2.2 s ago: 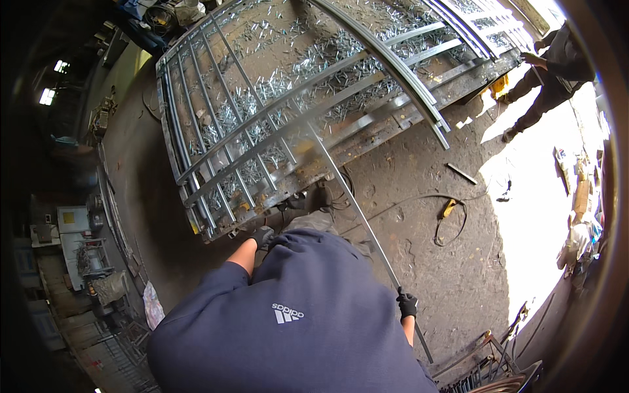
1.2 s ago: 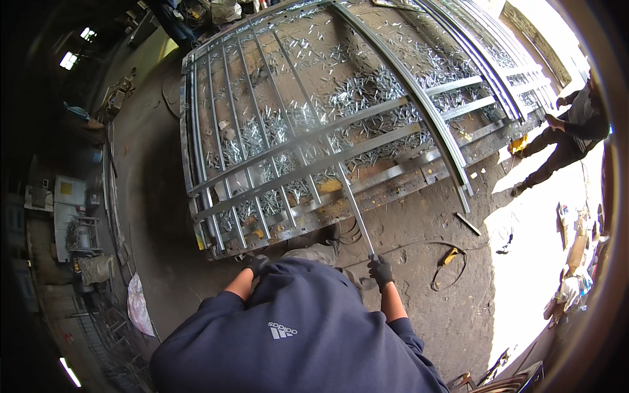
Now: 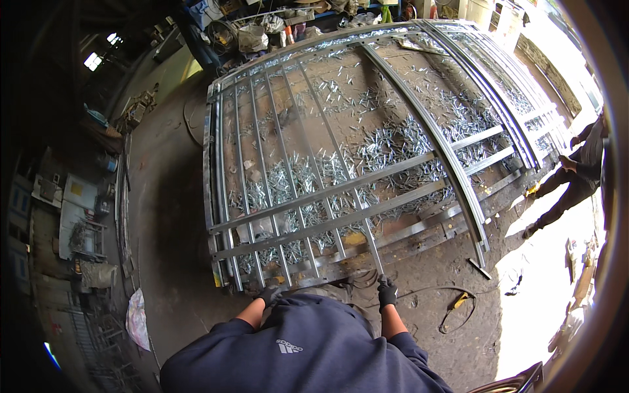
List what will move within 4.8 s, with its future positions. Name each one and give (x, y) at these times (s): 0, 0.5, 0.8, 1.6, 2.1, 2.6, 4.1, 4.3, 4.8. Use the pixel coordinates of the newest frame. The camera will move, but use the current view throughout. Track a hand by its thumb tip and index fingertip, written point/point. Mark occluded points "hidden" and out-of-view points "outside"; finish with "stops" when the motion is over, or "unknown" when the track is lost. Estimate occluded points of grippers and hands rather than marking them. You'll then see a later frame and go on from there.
square steel tube: (341, 162) (335, 150) (343, 163) stops
square steel tube: hidden hidden hidden (422, 177) (423, 211) (405, 280) (409, 281) (408, 277) (395, 236)
left hand: (282, 287)/(283, 292) (277, 286)/(278, 289) (284, 294)/(285, 295) (322, 288)/(323, 288) (433, 265)/(434, 271) (399, 249)/(402, 253) (368, 266)/(367, 267) (345, 273)/(343, 274) (334, 274)/(332, 278)
right hand: (383, 275)/(378, 281) (372, 247)/(372, 251) (422, 254)/(427, 250) (441, 281)/(431, 292) (441, 316)/(430, 320) outside (423, 347)/(420, 352) (422, 342)/(419, 349) (419, 329)/(416, 335)

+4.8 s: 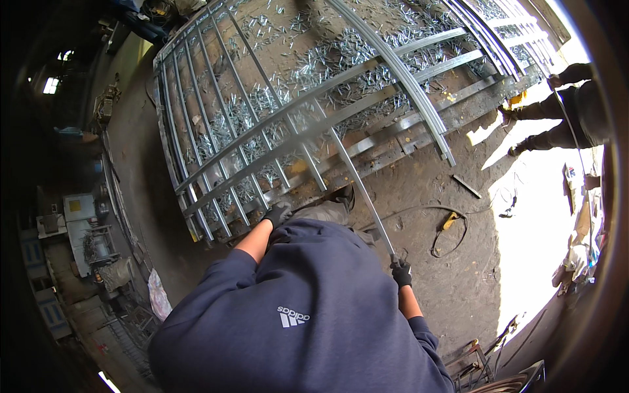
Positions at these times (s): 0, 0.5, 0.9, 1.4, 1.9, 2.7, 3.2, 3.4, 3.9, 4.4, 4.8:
square steel tube: (346, 157) (320, 113) (308, 95) (298, 77) (298, 78) (305, 81) stops
square steel tube: hidden hidden hidden hidden hidden hidden (364, 57) (362, 68) (386, 120) (392, 179) (396, 204)
left hand: (291, 206)/(292, 210) (279, 203)/(280, 204) (286, 233)/(281, 229) (274, 218)/(276, 223) (265, 222)/(266, 225) (287, 249)/(284, 246) (291, 213)/(294, 216) (301, 217)/(303, 218) (375, 196)/(374, 196) (388, 171)/(395, 180) (376, 150)/(383, 157)
right hand: (392, 258)/(391, 264) (361, 179)/(365, 168) (380, 227)/(376, 230) (359, 186)/(359, 192) (357, 181)/(358, 186) (412, 135)/(417, 127) (414, 154)/(412, 158) (405, 153)/(398, 158) (431, 242)/(427, 242) (429, 291)/(426, 293) (431, 322)/(430, 325)

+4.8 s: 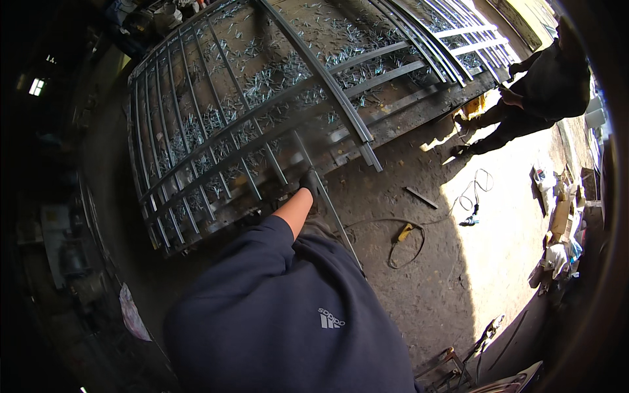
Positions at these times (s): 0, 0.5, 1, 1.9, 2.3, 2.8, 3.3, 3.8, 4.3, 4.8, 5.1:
square steel tube: (334, 214) (335, 215) (347, 234) (347, 238) (354, 249) (339, 223) (348, 229) (346, 243) (339, 248) (339, 241) (342, 241)
left hand: (311, 163)/(319, 170) (312, 168)/(317, 171) (287, 202)/(291, 204) (303, 195)/(305, 197) (331, 194)/(333, 197) (279, 107)/(288, 102) (312, 132)/(309, 118) (296, 154)/(314, 138) (269, 156)/(310, 148) (301, 154)/(307, 137) (316, 142)/(306, 119)
right hand: (385, 330)/(385, 334) (383, 325)/(382, 331) (387, 318)/(389, 328) (390, 320)/(392, 330) (392, 325)/(394, 335) (378, 319)/(381, 317) (386, 316)/(387, 319) (386, 324)/(380, 331) (382, 331)/(379, 335) (378, 334)/(379, 331) (375, 321)/(372, 312)

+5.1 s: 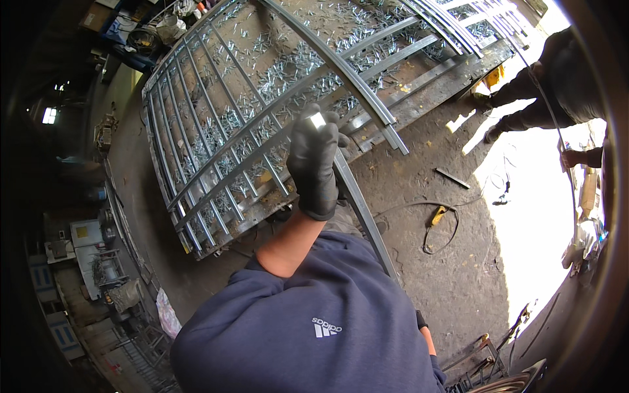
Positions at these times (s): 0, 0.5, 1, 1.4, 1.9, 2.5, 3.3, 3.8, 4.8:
square steel tube: (372, 231) (369, 221) (355, 205) (368, 221) (372, 231) (386, 247) (394, 219) (386, 222) (367, 217)
left hand: (329, 130)/(317, 108) (317, 109)/(308, 92) (281, 89)/(298, 91) (327, 140)/(338, 146) (323, 140)/(335, 147) (350, 162)/(355, 168) (368, 131)/(356, 98) (364, 134)/(339, 106) (266, 110)/(317, 119)
right hand: (410, 311)/(407, 302) (412, 309)/(407, 317) (408, 296)/(403, 307) (417, 319)/(414, 335) (410, 326)/(412, 323) (412, 318)/(417, 323) (401, 287)/(402, 284) (399, 283)/(400, 279) (400, 289)/(401, 286)

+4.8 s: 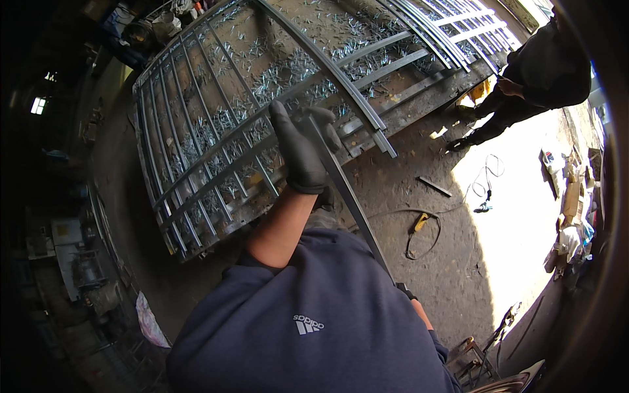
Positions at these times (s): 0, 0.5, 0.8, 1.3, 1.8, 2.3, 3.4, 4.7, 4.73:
square steel tube: (359, 216) (351, 220) (347, 212) (352, 207) (359, 210) (344, 184) (310, 134) (277, 85) (276, 85)
left hand: (281, 104)/(326, 117) (292, 134)/(312, 140) (315, 143)/(320, 146) (312, 138)/(318, 140) (279, 204)/(281, 205) (276, 250)/(273, 245) (266, 232)/(262, 232) (252, 236)/(254, 237) (250, 236)/(253, 239)
right hand: (387, 290)/(388, 288) (396, 306)/(395, 315) (385, 296)/(381, 301) (391, 282)/(388, 289) (377, 246)/(374, 251) (371, 234)/(370, 237) (379, 253)/(382, 263) (339, 179)/(340, 190) (339, 179)/(340, 190)

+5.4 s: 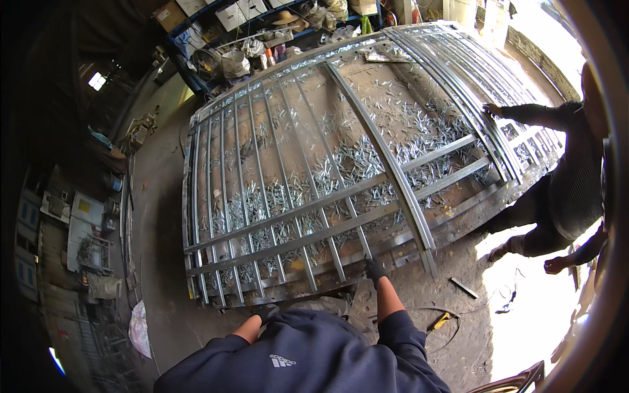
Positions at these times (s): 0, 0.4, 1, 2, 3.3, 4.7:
square steel tube: hidden (382, 149) (375, 168) (401, 295) (413, 309) (402, 267)
left hand: (280, 309)/(278, 311) (283, 312)/(284, 304) (298, 289)/(301, 292) (393, 261)/(398, 264) (346, 282)/(345, 284) (324, 309)/(321, 305)
right hand: (365, 258)/(364, 262) (408, 249)/(415, 240) (402, 264)/(409, 252) outside (434, 383)/(429, 391) (414, 311)/(416, 311)

